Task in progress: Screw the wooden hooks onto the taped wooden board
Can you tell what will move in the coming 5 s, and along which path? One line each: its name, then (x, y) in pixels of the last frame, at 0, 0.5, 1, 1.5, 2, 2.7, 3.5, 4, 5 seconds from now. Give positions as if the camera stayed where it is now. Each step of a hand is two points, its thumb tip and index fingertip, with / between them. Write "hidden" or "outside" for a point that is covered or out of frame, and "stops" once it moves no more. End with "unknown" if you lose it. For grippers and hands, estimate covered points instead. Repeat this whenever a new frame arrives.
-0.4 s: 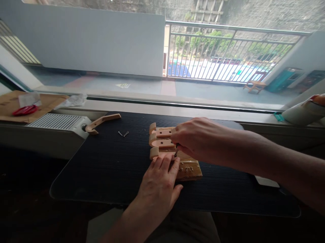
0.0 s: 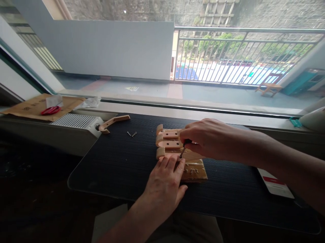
black and red screwdriver: (184, 147) (189, 144) (187, 145) (187, 145) (186, 146) (191, 145) (188, 146) stops
right hand: (191, 144)/(191, 148) (195, 143)/(196, 146) (194, 144)/(195, 149) (194, 142)/(192, 146) (193, 143)/(191, 145) (196, 145)/(194, 145) (195, 144)/(197, 148) (197, 144)/(193, 144) (193, 140)/(197, 147)

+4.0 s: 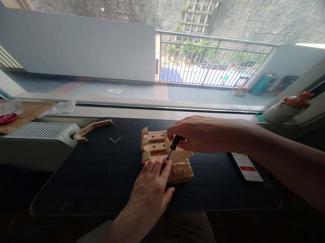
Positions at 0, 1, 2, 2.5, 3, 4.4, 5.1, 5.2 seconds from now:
black and red screwdriver: (174, 146) (172, 146) (171, 145) (171, 128) (170, 122) (169, 125) (171, 126) (171, 126)
left hand: (170, 185)/(173, 161) (170, 185)/(173, 161) (168, 183)/(173, 161) (166, 159)/(172, 144) (160, 141)/(169, 142) (147, 135)/(151, 127) (168, 161)/(167, 144) (170, 166)/(167, 144)
right hand: (180, 144)/(176, 145) (176, 142)/(180, 147) (177, 141)/(174, 143) (170, 126)/(169, 127) (169, 119)/(167, 117) (169, 121)/(163, 114) (174, 120)/(165, 114) (174, 121)/(165, 114)

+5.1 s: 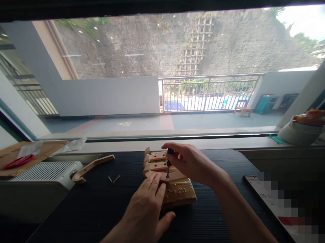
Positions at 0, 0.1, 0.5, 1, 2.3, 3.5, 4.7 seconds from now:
left hand: (170, 210)/(168, 184) (174, 218)/(169, 184) (178, 217)/(174, 182) (175, 208)/(173, 178) (171, 203)/(172, 178) (170, 201)/(172, 178) (169, 200)/(173, 178)
right hand: (171, 156)/(162, 149) (171, 156)/(162, 148) (169, 156)/(162, 149) (167, 155)/(161, 146) (167, 152)/(166, 152) (166, 153)/(168, 151) (167, 154)/(165, 153)

